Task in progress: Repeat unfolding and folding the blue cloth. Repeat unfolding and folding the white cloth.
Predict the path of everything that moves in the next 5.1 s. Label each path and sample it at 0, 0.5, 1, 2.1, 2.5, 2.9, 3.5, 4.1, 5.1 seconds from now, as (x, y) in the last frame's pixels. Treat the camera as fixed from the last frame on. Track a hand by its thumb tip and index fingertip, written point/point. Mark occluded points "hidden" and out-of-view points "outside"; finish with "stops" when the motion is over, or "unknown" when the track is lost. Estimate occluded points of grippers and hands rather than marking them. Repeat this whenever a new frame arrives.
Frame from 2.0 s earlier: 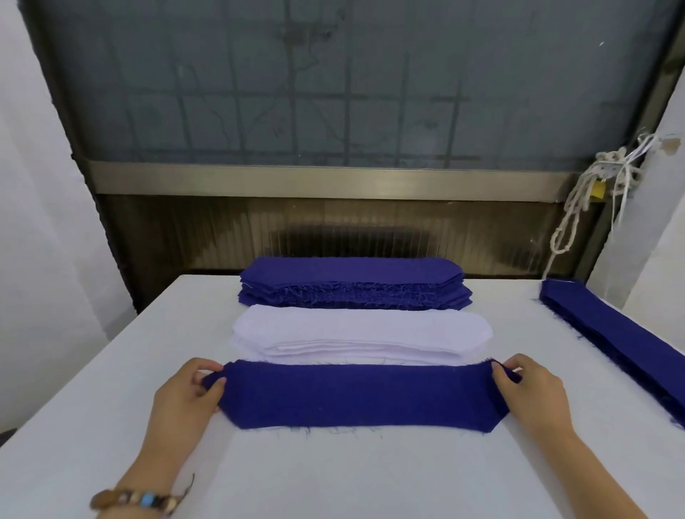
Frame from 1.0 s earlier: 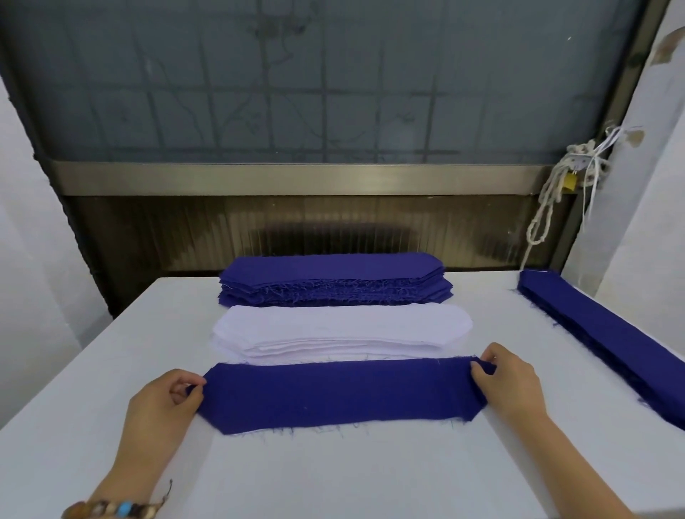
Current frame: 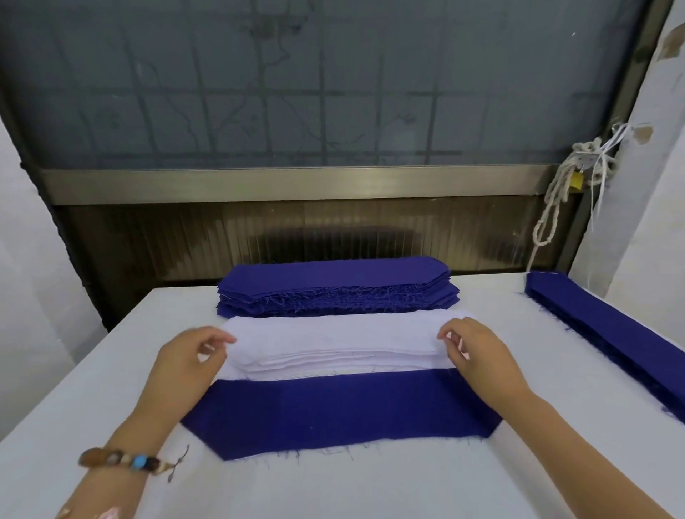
blue cloth strip: (335, 274) (335, 274) (335, 274) (329, 275) (332, 274) (332, 276) (339, 281) (348, 378) (347, 406)
left hand: (222, 348)/(236, 343) (299, 282)/(307, 271) (300, 262)/(294, 253) (297, 264)/(291, 267) (271, 269)/(269, 268) (245, 281)/(233, 286) (218, 277)/(222, 279) (205, 376)/(208, 386) (201, 397)/(197, 380)
right hand: (447, 341)/(440, 341) (352, 280)/(345, 269) (337, 269)/(343, 257) (345, 266)/(351, 262) (394, 269)/(399, 263) (426, 273)/(436, 272) (461, 279)/(460, 278) (502, 365)/(503, 372) (488, 387)/(493, 366)

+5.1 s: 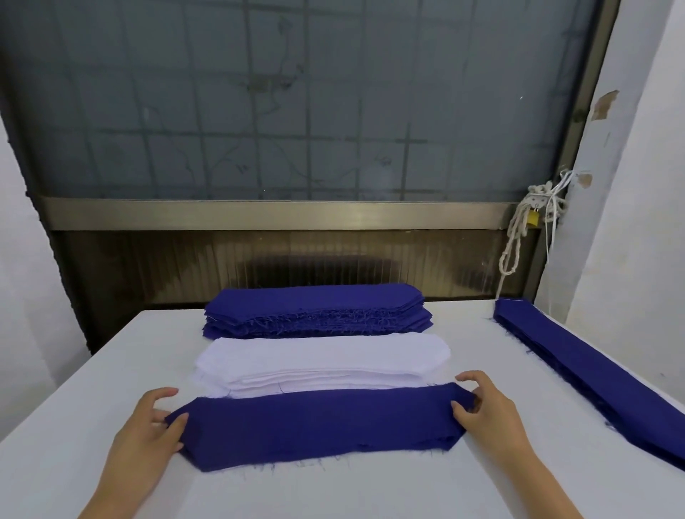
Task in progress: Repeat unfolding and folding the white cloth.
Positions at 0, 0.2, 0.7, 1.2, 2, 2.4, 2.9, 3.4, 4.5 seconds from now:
blue cloth strip: (323, 424) (324, 424) (324, 424) (329, 444) stops
left hand: (184, 416)/(180, 398) (177, 425)/(192, 420) (166, 437)/(193, 411) (216, 372)/(229, 362) (276, 346)/(277, 336) (276, 360)/(282, 355) (275, 357)/(290, 333) (275, 359)/(257, 359) (236, 348)/(232, 347)
right hand: (454, 405)/(457, 385) (463, 397)/(457, 389) (461, 404)/(453, 401) (418, 369)/(409, 368) (352, 344)/(349, 330) (352, 344)/(351, 324) (355, 345)/(350, 336) (355, 346)/(349, 331) (429, 338)/(448, 336)

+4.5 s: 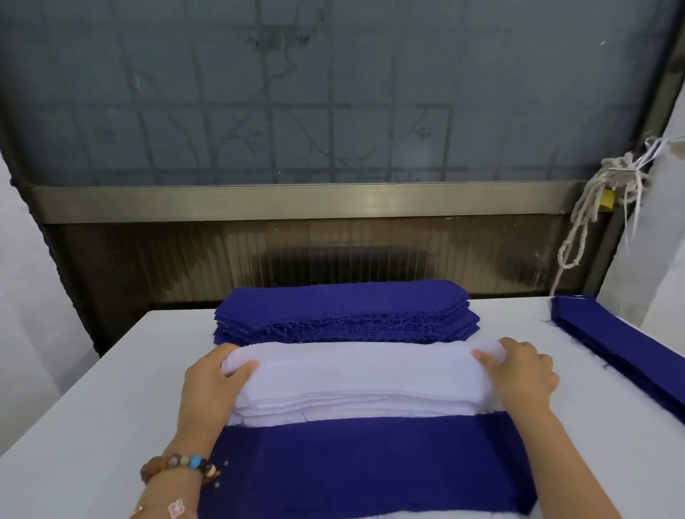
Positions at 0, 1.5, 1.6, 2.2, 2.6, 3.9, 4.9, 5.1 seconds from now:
white cloth strip: (362, 369) (365, 455) (364, 454) (362, 454) (360, 457) (360, 454) (362, 435) (362, 448)
left hand: (251, 362)/(246, 360) (213, 443)/(186, 473) (210, 448)/(198, 469) (201, 441)/(190, 470) (200, 437)/(197, 452) (212, 446)/(202, 458) (209, 423)/(212, 433) (210, 434)/(199, 449)
right hand: (481, 348)/(502, 346) (519, 419)/(530, 433) (519, 423)/(528, 436) (515, 417)/(537, 437) (515, 422)/(526, 427) (511, 417)/(518, 421) (515, 403)/(510, 410) (511, 418)/(525, 432)

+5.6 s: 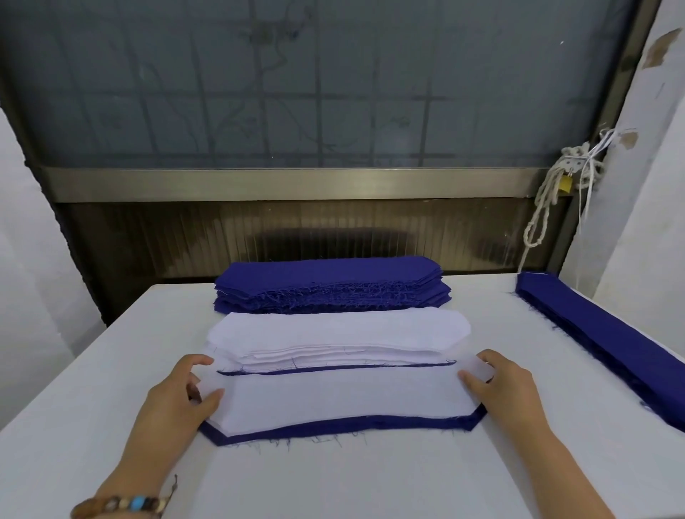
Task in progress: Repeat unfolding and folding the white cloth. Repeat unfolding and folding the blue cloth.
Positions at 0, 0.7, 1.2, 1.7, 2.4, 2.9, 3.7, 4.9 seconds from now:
left hand: (219, 394)/(214, 370) (203, 395)/(213, 391) (202, 396)/(210, 389) (200, 394)/(212, 386) (280, 283)/(283, 265) (287, 262)/(283, 255) (292, 265)/(292, 256) (283, 270)/(281, 268)
right hand: (462, 373)/(472, 364) (478, 370)/(480, 364) (480, 370)/(479, 372) (472, 370)/(468, 374) (350, 277)/(341, 266) (321, 273)/(325, 264) (313, 273)/(326, 257) (319, 275)/(324, 249)

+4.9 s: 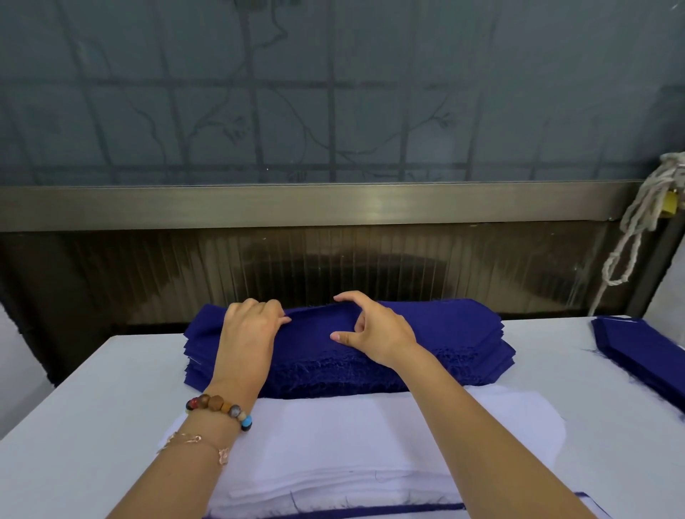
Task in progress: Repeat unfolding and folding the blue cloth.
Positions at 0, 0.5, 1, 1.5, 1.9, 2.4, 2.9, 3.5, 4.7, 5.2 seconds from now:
blue cloth strip: (338, 325) (335, 326) (331, 327) (352, 327) (342, 326) (339, 332) (356, 505) outside outside outside
left hand: (282, 325)/(278, 322) (288, 327)/(284, 321) (275, 339)/(274, 325) (263, 333)/(265, 323) (225, 326)/(219, 323) (165, 351)/(175, 344) outside outside outside outside
right hand: (331, 332)/(337, 292) (334, 332)/(332, 304) (348, 316)/(354, 308) (444, 323)/(464, 311) (471, 314)/(484, 331) (513, 342)/(507, 338) outside (588, 491)/outside (598, 505)/outside (603, 506)/(611, 512)

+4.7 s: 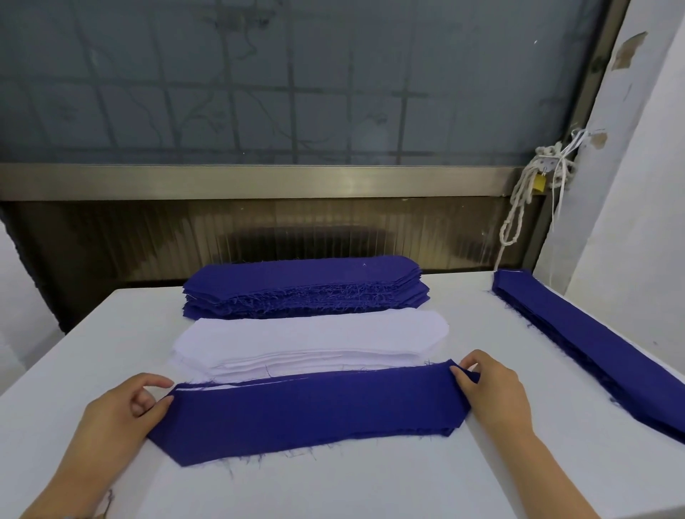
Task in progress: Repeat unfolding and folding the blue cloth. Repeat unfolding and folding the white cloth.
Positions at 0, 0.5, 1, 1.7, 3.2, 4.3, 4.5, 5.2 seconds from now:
left hand: (165, 405)/(171, 388) (163, 405)/(174, 392) (153, 413)/(171, 398) (216, 346)/(229, 335) (281, 299)/(284, 283) (283, 269)/(279, 261) (284, 273)/(281, 264) (275, 263)/(268, 263)
right hand: (457, 366)/(463, 373) (459, 366)/(462, 368) (458, 368)/(460, 370) (388, 336)/(380, 332) (318, 301)/(316, 293) (295, 267)/(298, 253) (295, 267)/(298, 256) (299, 269)/(302, 260)

